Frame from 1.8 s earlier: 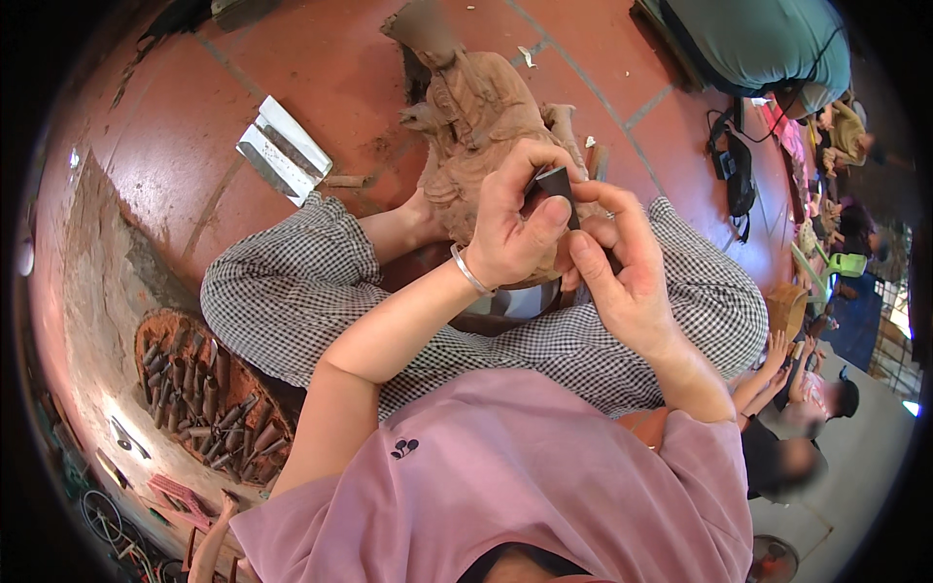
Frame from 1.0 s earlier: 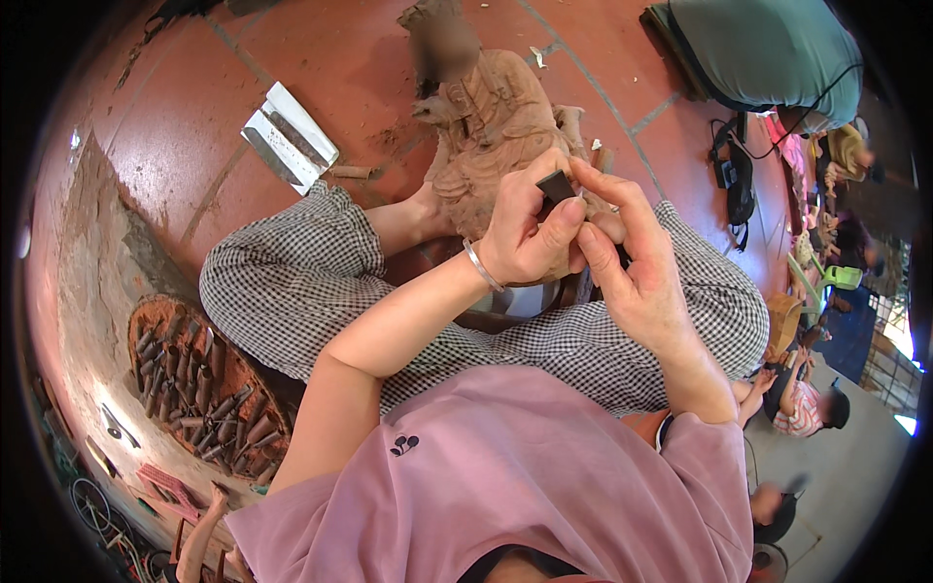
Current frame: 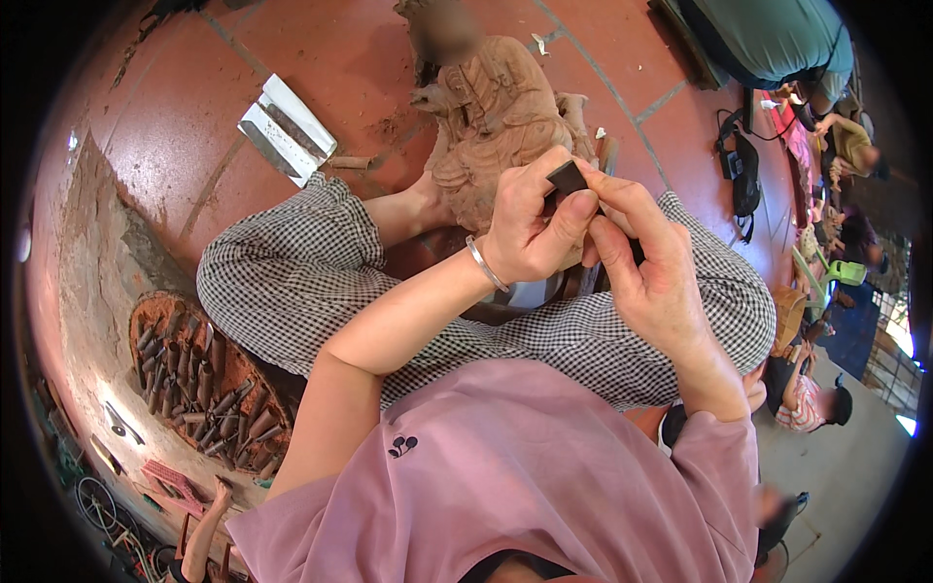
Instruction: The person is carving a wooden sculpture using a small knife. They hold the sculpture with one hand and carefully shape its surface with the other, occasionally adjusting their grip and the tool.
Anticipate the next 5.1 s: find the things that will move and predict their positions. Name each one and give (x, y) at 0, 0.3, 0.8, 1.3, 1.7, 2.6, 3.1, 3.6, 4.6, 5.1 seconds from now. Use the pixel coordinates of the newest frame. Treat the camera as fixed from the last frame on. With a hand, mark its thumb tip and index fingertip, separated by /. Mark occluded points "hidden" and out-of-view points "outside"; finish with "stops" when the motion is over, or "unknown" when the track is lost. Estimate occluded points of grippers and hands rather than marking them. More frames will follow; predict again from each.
small dark sharpening stone: (567, 179) (581, 170) (573, 181) (571, 180) (573, 178) (615, 164) hidden hidden hidden hidden
wide flat chisel: (630, 245) (637, 242) (638, 251) (636, 248) (636, 248) (621, 301) (164, 309) hidden hidden hidden
flat pointed carving knife: hidden hidden hidden hidden hidden hidden hidden hidden (664, 110) (549, 39)
left hand: (598, 200)/(586, 198) (606, 189)/(596, 190) (604, 201)/(596, 182) (604, 199)/(596, 180) (606, 198)/(592, 188) (624, 197)/(602, 200) (124, 347)/(132, 350) (166, 396)/(172, 395) (593, 179)/(565, 134) (583, 220)/(592, 189)
right hand: (594, 224)/(580, 171) (603, 220)/(592, 171) (603, 223)/(591, 171) (599, 221)/(589, 173) (602, 220)/(590, 168) (625, 221)/(636, 153) (689, 201)/(669, 142) (703, 197)/(683, 155) (639, 97)/(611, 95) (537, 71)/(539, 57)

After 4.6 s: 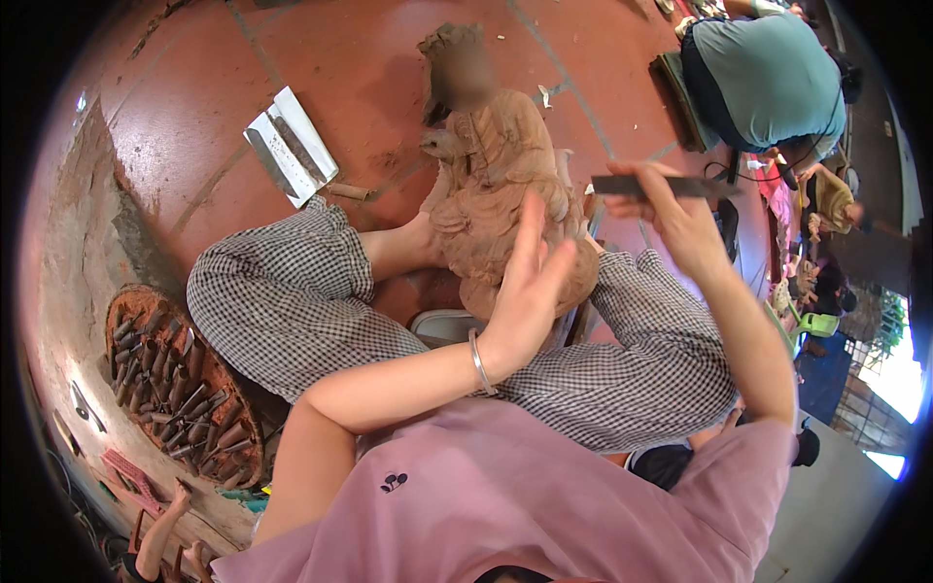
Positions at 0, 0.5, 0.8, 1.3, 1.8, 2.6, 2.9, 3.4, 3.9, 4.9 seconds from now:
flat pointed carving knife: (659, 187) (561, 100) (550, 72) (539, 122) (544, 76) (574, 106) (583, 110) (577, 88) (569, 73) (213, 203)
left hand: (585, 249)/(564, 200) (569, 279)/(580, 250) (574, 283)/(581, 255) (575, 282)/(581, 253) (573, 279)/(580, 251) (570, 276)/(577, 255) (570, 274)/(577, 255) (568, 276)/(575, 257) (569, 277)/(576, 256) (214, 214)/(223, 197)
right hand: (638, 173)/(612, 166) (545, 131)/(548, 117) (539, 118)/(543, 107) (536, 127)/(531, 113) (535, 117)/(532, 103) (554, 123)/(552, 111) (554, 125)/(551, 117) (553, 122)/(550, 118) (546, 106)/(544, 103) (546, 190)/(513, 180)

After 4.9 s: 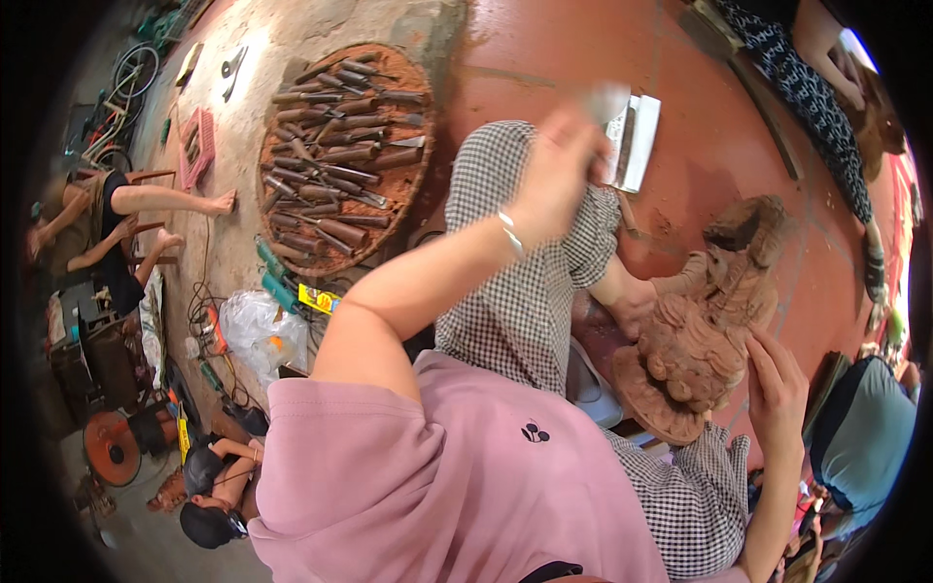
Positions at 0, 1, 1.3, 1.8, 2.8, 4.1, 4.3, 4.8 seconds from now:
small dark sharpening stone: hidden hidden (347, 30) (726, 418) (659, 413) (654, 423) stops
flared carving chisel: hidden hidden (378, 55) (686, 451) (667, 448) (663, 450) (661, 450) (669, 442)
left hand: (596, 124)/(609, 123) (303, 158)/(291, 170) (362, 40)/(348, 38) (722, 431)/(712, 437) (656, 414)/(659, 403) (654, 416)/(650, 404) stops
right hand: (753, 363)/(751, 340) (747, 432)/(750, 422) (733, 443)/(744, 425) (688, 444)/(708, 420) (668, 447)/(685, 422) (653, 448)/(683, 425) (652, 447)/(681, 424) (667, 438)/(681, 423)

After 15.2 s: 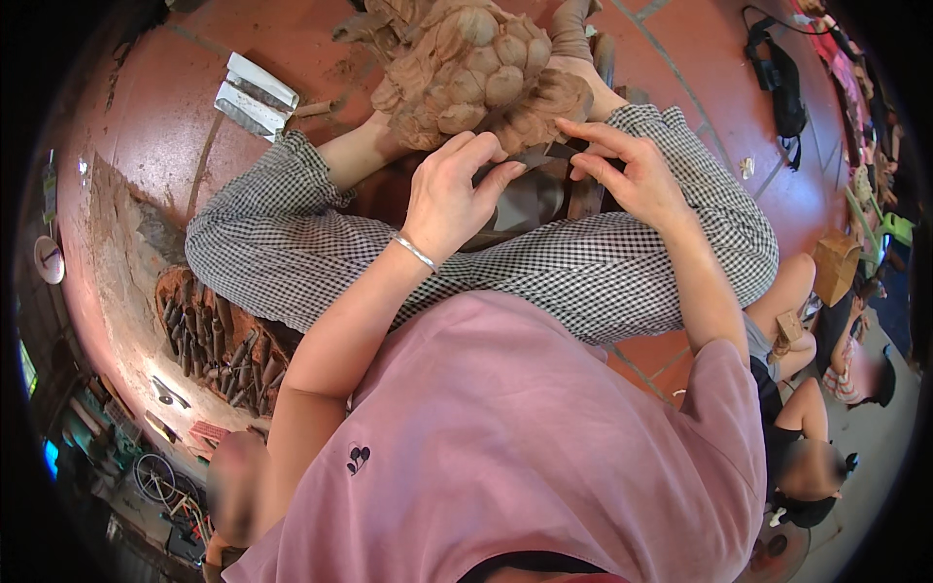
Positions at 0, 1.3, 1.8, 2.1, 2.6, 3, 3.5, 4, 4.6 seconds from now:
small dark sharpening stone: (531, 157) (533, 161) (535, 156) (529, 158) (534, 157) (489, 123) (486, 112) (506, 131) (533, 160)
flared carving chisel: (579, 156) (578, 151) (578, 148) (575, 158) (574, 149) (643, 105) (640, 103) (615, 115) (576, 150)
left hand: (512, 170)/(492, 162) (516, 169)/(493, 165) (512, 169)/(493, 164) (512, 170)/(493, 165) (511, 170)/(492, 165) (492, 145)/(488, 131) (488, 111)/(501, 162) (497, 124)/(500, 160) (519, 172)/(509, 165)
right hand: (578, 158)/(561, 127) (571, 151)/(557, 118) (570, 149)/(559, 115) (571, 160)/(560, 129) (572, 151)/(560, 127) (634, 95)/(620, 85) (637, 104)/(624, 91) (610, 118)/(600, 107) (567, 155)/(552, 123)

